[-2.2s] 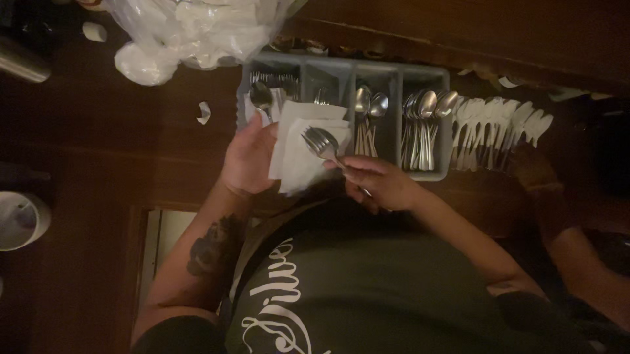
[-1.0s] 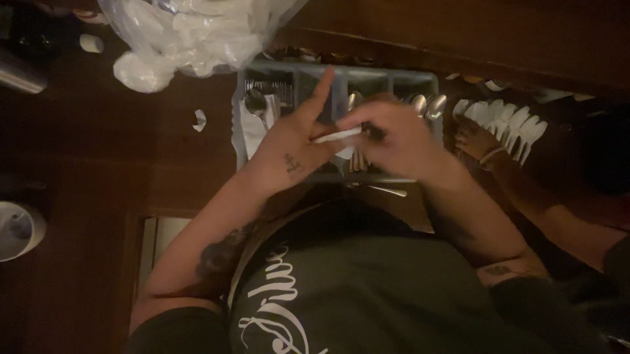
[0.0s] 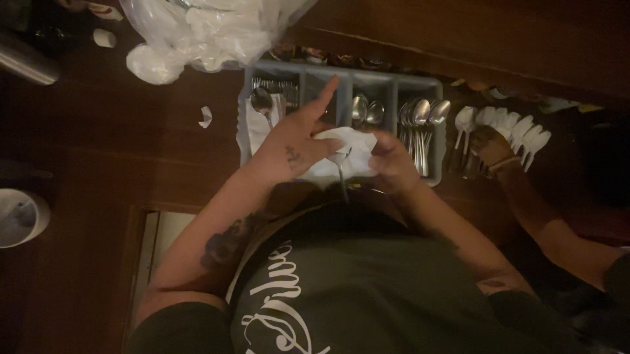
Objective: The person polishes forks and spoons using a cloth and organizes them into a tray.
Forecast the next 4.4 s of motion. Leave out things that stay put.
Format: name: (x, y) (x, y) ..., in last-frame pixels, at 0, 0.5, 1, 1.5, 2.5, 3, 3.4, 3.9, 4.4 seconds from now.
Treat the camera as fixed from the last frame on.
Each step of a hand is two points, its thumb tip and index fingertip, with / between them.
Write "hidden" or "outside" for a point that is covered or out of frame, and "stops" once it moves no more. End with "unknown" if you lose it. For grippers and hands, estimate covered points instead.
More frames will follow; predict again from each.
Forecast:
metal fork and spoon pair: (341, 173) (337, 172) (341, 174) (347, 169) (339, 182) (330, 155) (345, 173) (333, 159) (333, 147)
white paper napkin: (345, 152) (326, 151) (333, 158) (332, 159) (333, 169) (313, 137) (336, 160) (319, 144) (310, 137)
left hand: (340, 147)/(334, 77) (328, 149)/(330, 73) (348, 146)/(348, 69) (325, 153)/(339, 135) (334, 154)/(332, 163) (302, 119)/(313, 122) (335, 146)/(345, 138) (308, 122)/(325, 118) (307, 121)/(315, 111)
right hand: (367, 161)/(356, 140) (352, 174)/(334, 148) (349, 142)/(353, 126) (354, 138)/(360, 133) (345, 164)/(347, 137) (339, 172)/(336, 181) (343, 149)/(344, 142) (345, 177)/(323, 139) (346, 174)/(346, 165)

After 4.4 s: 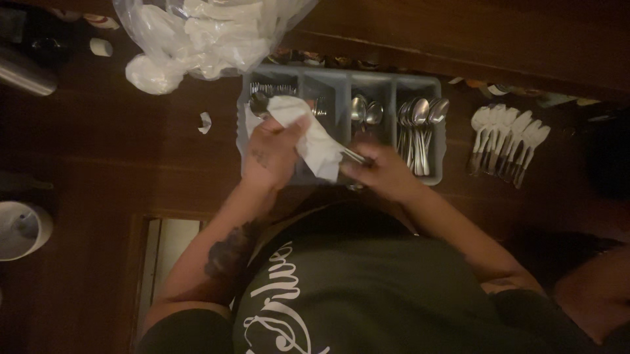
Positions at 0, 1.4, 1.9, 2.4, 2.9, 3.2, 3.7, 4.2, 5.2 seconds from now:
metal fork and spoon pair: (331, 145) (340, 148) (351, 148) (344, 137) (321, 148) (309, 149) (314, 165) (324, 158) (402, 165)
white paper napkin: (307, 136) (320, 137) (332, 133) (322, 115) (301, 120) (283, 121) (292, 127) (305, 121) (387, 142)
left hand: (303, 120)/(311, 109) (328, 146)/(333, 136) (337, 141)/(339, 138) (338, 135)/(340, 139) (318, 145)/(323, 145) (306, 145)/(311, 146) (313, 151)/(312, 152) (318, 151)/(320, 152) (375, 168)/(381, 171)
right hand: (345, 171)/(345, 162) (361, 179)/(359, 189) (375, 164)/(367, 176) (361, 175)/(360, 175) (334, 184)/(336, 191) (329, 178)/(329, 177) (325, 183)/(320, 201) (330, 185)/(333, 185) (381, 193)/(378, 187)

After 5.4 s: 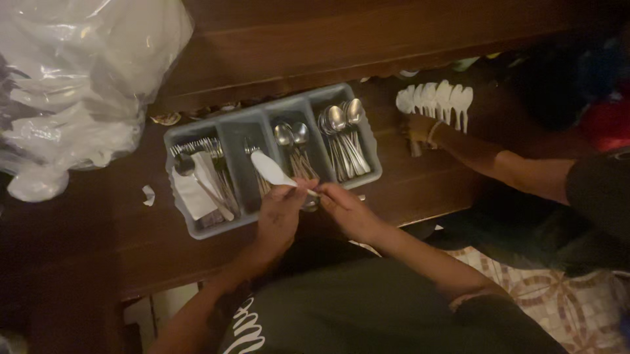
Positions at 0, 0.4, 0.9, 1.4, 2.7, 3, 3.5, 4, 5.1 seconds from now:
metal fork and spoon pair: (301, 189) (319, 204) (339, 202) (442, 114) (423, 102) (423, 102) (423, 102) (423, 102) hidden
white paper napkin: (275, 172) (291, 192) (314, 194) (440, 94) (422, 80) (422, 80) (422, 80) (422, 80) hidden
second metal fork and spoon pair: hidden hidden hidden hidden (304, 137) (296, 128) (267, 147) (257, 140) (248, 165)
second white paper napkin: (198, 189) (198, 189) (198, 189) (198, 189) (198, 189) (198, 189) (198, 189) (198, 189) (194, 169)
single metal spoon: (204, 187) (204, 187) (204, 187) (204, 187) (204, 187) (204, 187) (204, 187) (204, 187) (203, 167)
left hand: (302, 188)/(312, 185) (315, 204)/(320, 204) (335, 198)/(338, 196) (309, 216)/(305, 205) (164, 294)/(171, 274) (151, 290)/(157, 257) (140, 265)/(141, 255) (146, 274)/(144, 262) (197, 179)/(189, 183)
right hand: (322, 200)/(316, 197) (334, 219)/(336, 216) (348, 211)/(350, 204) (431, 136)/(436, 131) (296, 148)/(300, 140) (294, 134)/(305, 127) (262, 166)/(264, 152) (259, 153)/(266, 143) (248, 188)/(245, 177)

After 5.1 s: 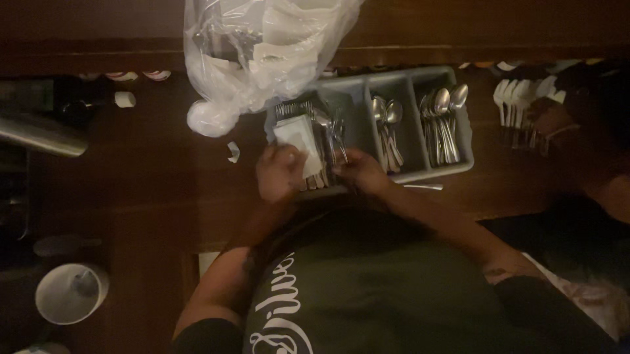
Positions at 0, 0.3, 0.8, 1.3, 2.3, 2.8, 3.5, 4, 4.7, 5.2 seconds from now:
second white paper napkin: (298, 144) (298, 147) (297, 150) (268, 181) (311, 169) (317, 177) (319, 186) (320, 189) (309, 187) (303, 185)
single metal spoon: (323, 144) (322, 145) (319, 145) (272, 156) stops
left hand: (303, 154)/(295, 156) (288, 159)/(284, 156) (282, 163)/(281, 162) (255, 189)/(252, 185) (298, 190)/(268, 146) (301, 195)/(274, 156) (295, 195)/(274, 159) (302, 197)/(307, 176) (279, 183)/(298, 170) (281, 177)/(298, 163)
right hand: (337, 171)/(334, 160) (331, 170)/(333, 169) (324, 176)/(328, 165) (314, 172)/(330, 164) (320, 174)/(327, 163) (312, 178)/(329, 161) (314, 188)/(324, 166) (318, 183)/(320, 168) (310, 182)/(303, 172) (313, 176)/(308, 168)

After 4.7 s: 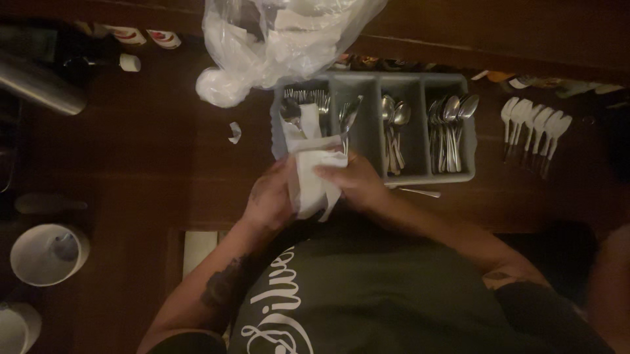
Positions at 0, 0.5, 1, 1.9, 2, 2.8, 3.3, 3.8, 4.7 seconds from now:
second metal fork and spoon pair: (346, 140) (347, 141) (347, 142) (339, 145) (338, 144) (352, 143) (317, 177) (318, 179) (346, 167)
second white paper napkin: (317, 177) (311, 174) (313, 174) (301, 176) (307, 175) (275, 158) (282, 157) (283, 156) (354, 145)
left hand: (288, 168)/(308, 158) (292, 163)/(310, 150) (305, 179)/(305, 160) (291, 172)/(290, 151) (290, 168)/(298, 147) (255, 167)/(259, 149) (228, 142)/(270, 139) (265, 180)/(275, 163) (345, 150)/(330, 73)
right hand: (320, 171)/(313, 160) (323, 166)/(318, 157) (325, 166)/(322, 157) (318, 179)/(312, 173) (317, 173)/(311, 167) (350, 139)/(342, 137) (322, 181)/(306, 184) (323, 181)/(306, 184) (380, 134)/(381, 110)

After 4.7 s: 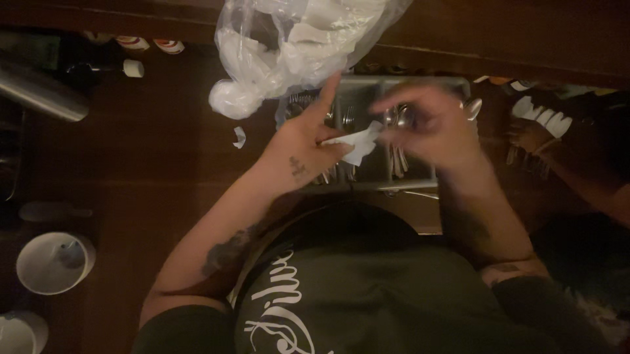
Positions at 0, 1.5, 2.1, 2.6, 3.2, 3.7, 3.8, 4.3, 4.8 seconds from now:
second metal fork and spoon pair: (346, 167) (354, 181) (360, 171) (361, 183) (352, 178) (343, 186) (344, 186) (343, 184) (355, 175)
second white paper napkin: (354, 146) (348, 164) (349, 162) (359, 169) (349, 163) (333, 167) (333, 167) (332, 166) (342, 151)
left hand: (346, 151)/(332, 72) (349, 155)/(356, 83) (339, 154)/(350, 140) (347, 197)/(348, 188) (347, 145)/(339, 154) (339, 150)/(341, 157) (333, 154)/(338, 159) (339, 155)/(345, 157) (345, 135)/(351, 130)
right hand: (381, 135)/(383, 110) (359, 155)/(365, 137) (368, 137)/(374, 130) (366, 149)/(375, 137) (355, 155)/(356, 154) (341, 185)/(345, 169) (341, 193)/(342, 164) (341, 199)/(337, 173) (353, 185)/(349, 198)

